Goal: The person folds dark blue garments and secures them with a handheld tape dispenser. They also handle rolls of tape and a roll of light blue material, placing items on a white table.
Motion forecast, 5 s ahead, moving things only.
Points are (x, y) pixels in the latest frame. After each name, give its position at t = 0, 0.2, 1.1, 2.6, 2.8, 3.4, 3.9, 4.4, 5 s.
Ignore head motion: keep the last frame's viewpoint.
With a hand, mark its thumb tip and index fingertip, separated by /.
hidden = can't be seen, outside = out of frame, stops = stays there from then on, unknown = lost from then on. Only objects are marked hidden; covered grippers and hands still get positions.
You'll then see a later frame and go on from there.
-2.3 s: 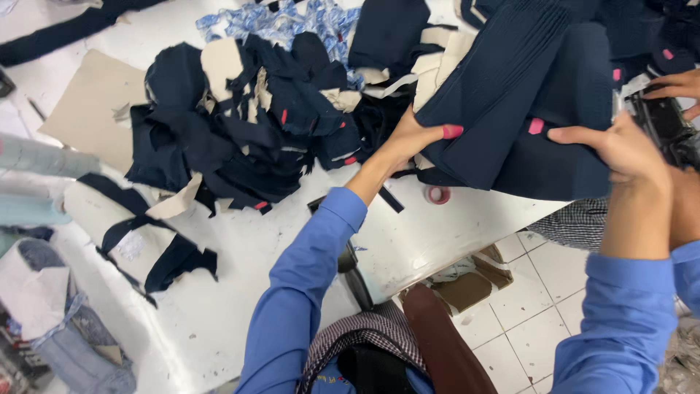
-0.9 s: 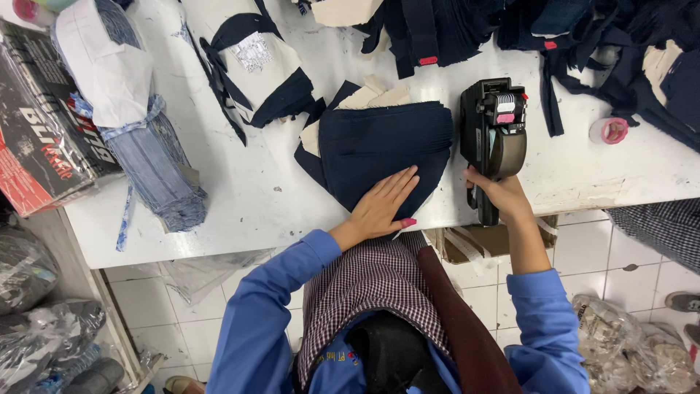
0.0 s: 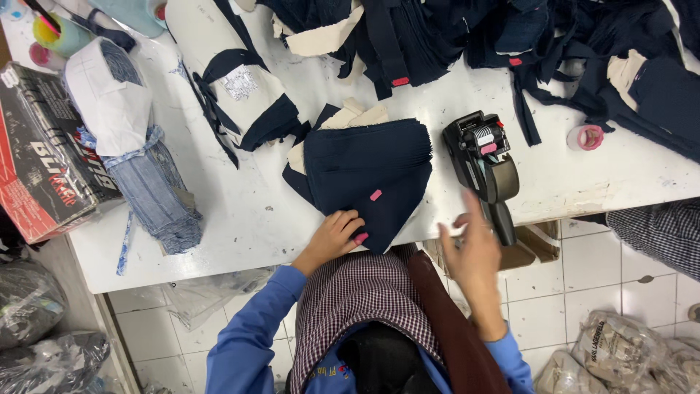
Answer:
black handheld label dispenser: (486, 170) (486, 170) (486, 170) (486, 170) (486, 170) (486, 170) (486, 170) (489, 177) (461, 225)
red and black Blitz box: (49, 153) (49, 153) (49, 153) hidden (91, 61) outside outside outside outside
right hand: (443, 230)/(465, 193) (388, 253)/(384, 212) (381, 237)/(381, 208) (326, 236)/(331, 186) (415, 63)/(396, 26) outside outside (477, 217)/(500, 197) (465, 271)/(476, 261)

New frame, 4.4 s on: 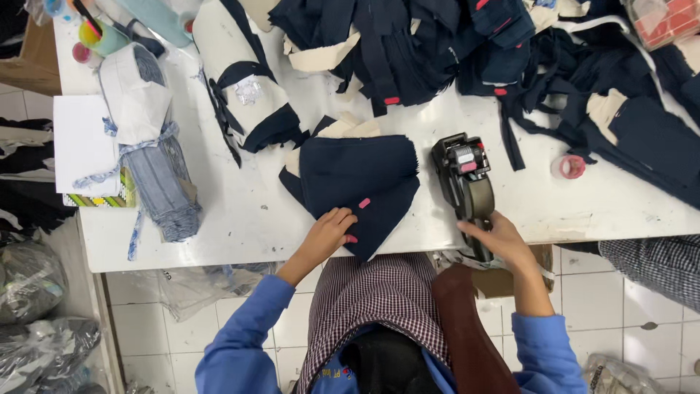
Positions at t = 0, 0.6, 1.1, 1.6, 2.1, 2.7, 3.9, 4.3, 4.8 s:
stack of dark blue fabric pieces: (357, 186) (351, 185) (345, 168) (338, 161) (331, 161) (342, 163) (337, 167) stops
black handheld label dispenser: (467, 188) (441, 233) (427, 245) (410, 227) (405, 225) (404, 225) (459, 189) stops
left hand: (351, 236)/(356, 220) (336, 204)/(288, 164) (302, 149)/(287, 154) (333, 195)/(326, 185) (292, 168)/(289, 157) (335, 200)/(344, 194) (334, 223)/(344, 196) (334, 224)/(348, 202) (318, 184)/(341, 168)
right hand: (451, 223)/(478, 209) (441, 276)/(453, 268) (431, 276)/(440, 270) (418, 261)/(431, 262) (408, 256)/(422, 260) (409, 253)/(423, 255) (373, 183)/(367, 175) (364, 199)/(364, 199) (361, 224)/(361, 223)

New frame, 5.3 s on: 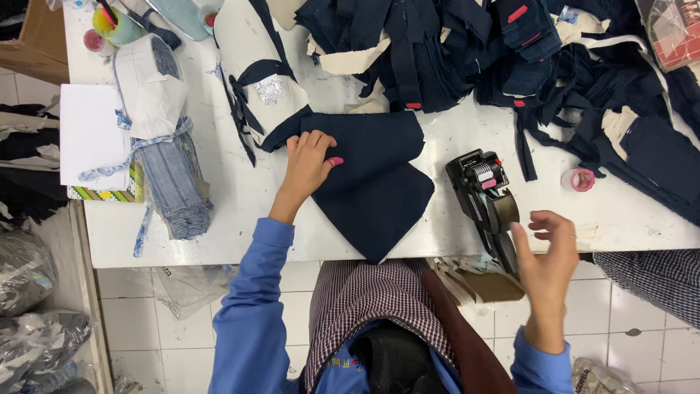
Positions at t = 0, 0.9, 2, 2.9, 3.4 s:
black handheld label dispenser: (487, 202) (484, 213) (445, 254) (444, 253) (463, 266)
left hand: (340, 158)/(333, 146) (374, 204)/(383, 198) (361, 166)/(419, 160) (420, 159)/(472, 168) (446, 152)/(490, 164)
right hand: (517, 224)/(534, 216) (476, 252)/(488, 258) (444, 280)/(456, 280) (451, 278)/(462, 278) (476, 300)/(484, 311)

